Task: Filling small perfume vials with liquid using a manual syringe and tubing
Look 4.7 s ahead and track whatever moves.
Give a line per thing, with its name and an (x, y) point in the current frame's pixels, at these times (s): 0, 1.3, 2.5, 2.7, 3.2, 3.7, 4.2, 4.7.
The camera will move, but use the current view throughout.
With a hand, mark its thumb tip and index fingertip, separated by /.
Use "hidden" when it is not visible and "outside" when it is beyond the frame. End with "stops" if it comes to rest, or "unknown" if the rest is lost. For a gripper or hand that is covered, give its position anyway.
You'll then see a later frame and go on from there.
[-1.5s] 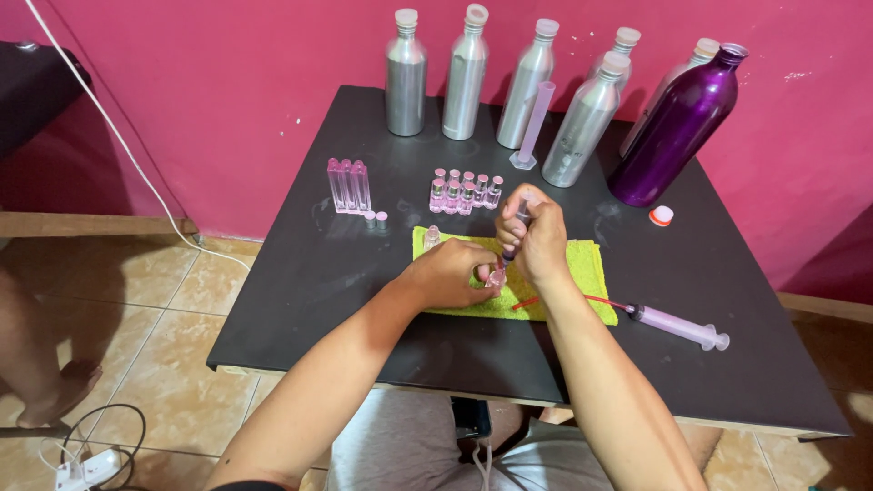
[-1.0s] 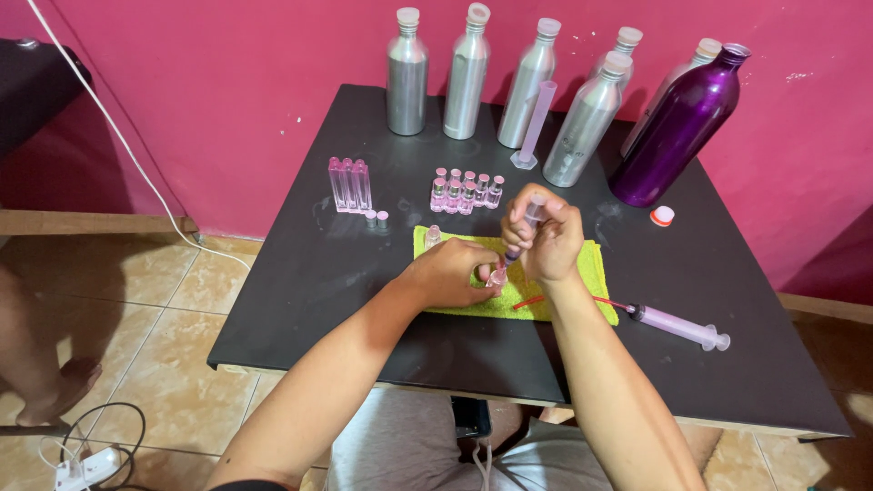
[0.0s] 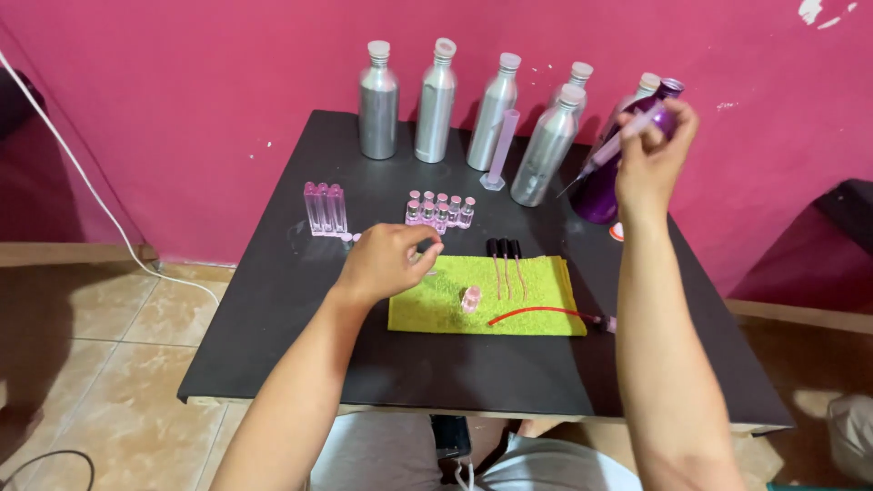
small syringe with needle: (621, 139) (542, 74) (850, 126) (840, 127) (818, 131) (821, 191) (603, 324) (586, 337)
plastic graduated cylinder: (502, 150) (502, 150) (518, 164) (567, 196) (614, 216) (607, 218) stops
left hand: (435, 252)/(437, 243) (462, 208)/(456, 206) (533, 154)/(520, 150) (584, 190)/(574, 177) (621, 215)/(612, 197) (493, 243)/(492, 230) (400, 295)/(399, 280) (404, 296)/(395, 283)
right hand: (625, 131)/(666, 102) (553, 55)/(572, 51) outside outside (870, 121)/(849, 111) (865, 183)/(839, 151) (635, 321)/(642, 322) (615, 332)/(623, 325)

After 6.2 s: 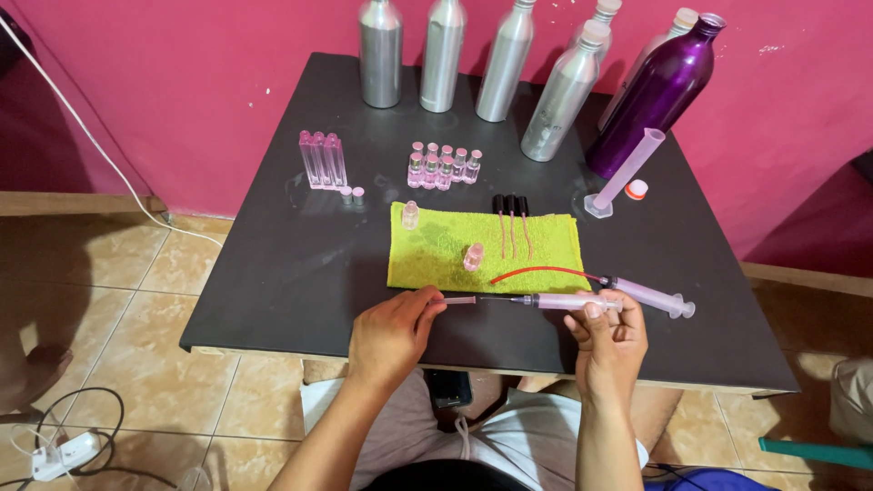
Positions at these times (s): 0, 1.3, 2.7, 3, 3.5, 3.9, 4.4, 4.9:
small syringe with needle: (566, 301) (535, 317) (603, 260) stops
clear needle cover: (460, 300) (475, 320) (556, 255) (559, 259) stops
left hand: (440, 303)/(436, 300) (456, 323)/(452, 319) (459, 295)/(460, 297) (455, 293)/(461, 300) (448, 298)/(454, 307) (436, 305)/(444, 301) (347, 226)/(347, 197) (341, 211)/(334, 205)
right hand: (593, 305)/(606, 297) (558, 320)/(569, 309) (614, 270)/(607, 257) (615, 269)/(608, 254) (638, 249)/(637, 237) (607, 284)/(603, 276) (588, 296)/(587, 289) (585, 296)/(583, 289)

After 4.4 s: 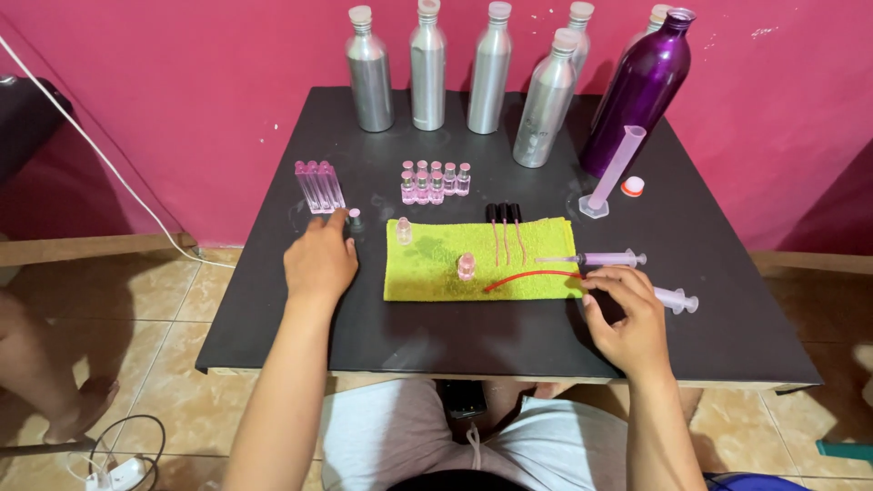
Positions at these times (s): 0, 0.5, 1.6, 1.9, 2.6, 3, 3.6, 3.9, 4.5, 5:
silver vial cap with pink top: hidden hidden (416, 258) hidden hidden hidden hidden hidden (444, 266) (438, 255)
small white vial plug: hidden hidden hidden (434, 264) (439, 254) (445, 255) (473, 246) (470, 247) stops
left hand: (348, 244)/(347, 217) (343, 230)/(337, 226) (416, 272)/(428, 268) (411, 273)/(429, 258) (430, 258)/(431, 251) (438, 257)/(439, 247) (446, 272)/(445, 267) (457, 278)/(455, 261) (462, 272)/(462, 258) (458, 273)/(462, 250)
right hand: (586, 294)/(583, 287) (583, 294)/(579, 287) (585, 294)/(584, 286) (574, 287)/(568, 285) (470, 261)/(455, 254) (453, 260)/(443, 253) (475, 246)/(467, 241) (469, 248)/(463, 244) (470, 251)/(472, 256) (466, 268)/(453, 248)

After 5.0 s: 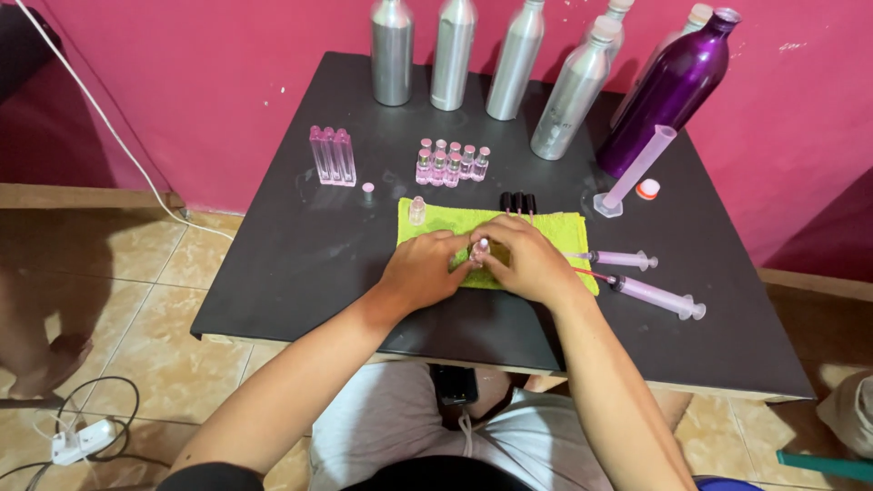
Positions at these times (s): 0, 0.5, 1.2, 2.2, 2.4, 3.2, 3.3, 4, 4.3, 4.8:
small glass perfume vial: (479, 252) (488, 240) (488, 238) (489, 251) (485, 255) (487, 251) (486, 250) (463, 245) (478, 191) (474, 188)
silver vial cap with pink top: (455, 242) (452, 228) (459, 235) (463, 249) (465, 253) (462, 250) (462, 251) (453, 242) (475, 183) (481, 178)
left hand: (469, 262)/(475, 240) (457, 233)/(471, 208) (471, 240)/(473, 224) (471, 253)/(474, 243) (473, 256)/(475, 248) (469, 253)/(472, 244) (469, 254)/(470, 244) (451, 243)/(443, 237) (477, 199)/(472, 179) (423, 159)/(426, 145)
right hand: (480, 259)/(470, 237) (483, 254)/(479, 230) (486, 242)/(493, 218) (485, 248)/(478, 244) (491, 235)/(482, 266) (477, 250)/(470, 246) (476, 253)/(476, 252) (470, 256)/(453, 224) (473, 207)/(472, 160) (478, 199)/(480, 178)

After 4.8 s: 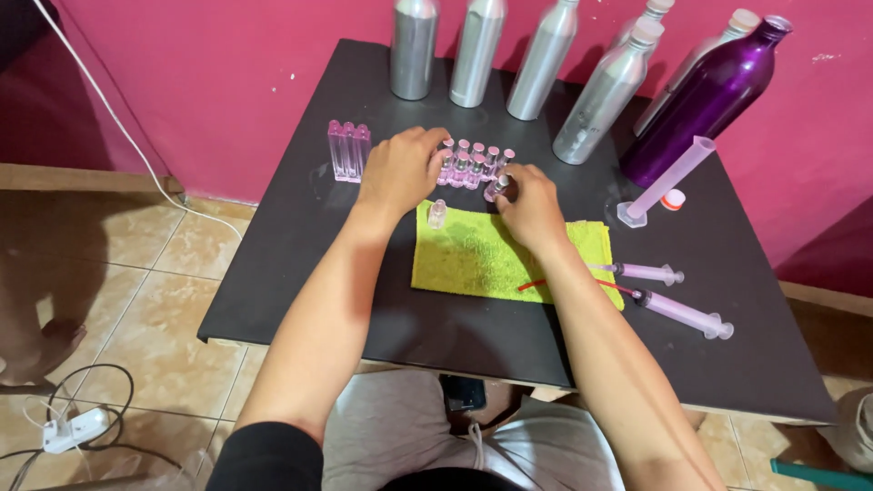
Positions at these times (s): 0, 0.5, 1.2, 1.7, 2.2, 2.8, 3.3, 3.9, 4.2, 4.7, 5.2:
small glass perfume vial: (495, 188) (488, 183) (487, 171) stops
silver vial cap with pink top: (503, 179) (493, 172) (490, 162) stops
left hand: (444, 156)/(448, 142) (444, 171)/(448, 149) (434, 177)/(435, 176) (433, 181)/(436, 185) (419, 166)/(437, 170) (416, 171)/(427, 177) (412, 188)/(437, 190) (408, 187)/(439, 185) (408, 189)/(439, 185) (415, 197)/(443, 189) (416, 194)/(432, 189)
right hand: (497, 200)/(500, 178) (495, 194)/(503, 172) (480, 207)/(483, 194) stops

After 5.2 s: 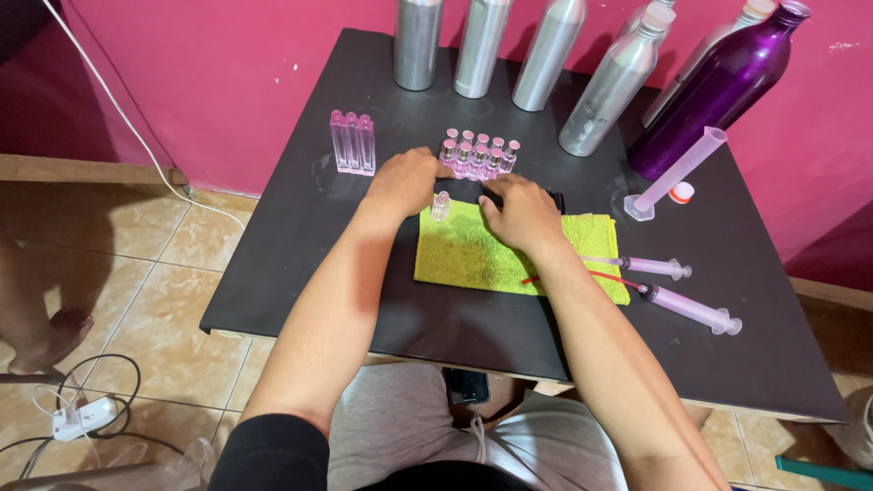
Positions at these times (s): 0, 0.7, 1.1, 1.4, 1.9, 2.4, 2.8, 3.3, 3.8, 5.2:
left hand: (422, 187)/(438, 182) (430, 183)/(450, 181) (431, 183)/(449, 183) (430, 183)/(448, 183) (424, 189)/(450, 182) (424, 192)/(451, 182) (418, 176)/(450, 178) (417, 139)/(439, 132) (393, 178)/(395, 168) (488, 195)/(493, 178)
right hand: (484, 201)/(483, 187) (483, 201)/(482, 187) (482, 202)/(480, 186) (475, 202)/(475, 187) (465, 203)/(476, 186) (464, 204)/(476, 186) (466, 205)/(477, 188) (470, 211)/(480, 190) (491, 193)/(489, 185) (508, 192)/(500, 176)

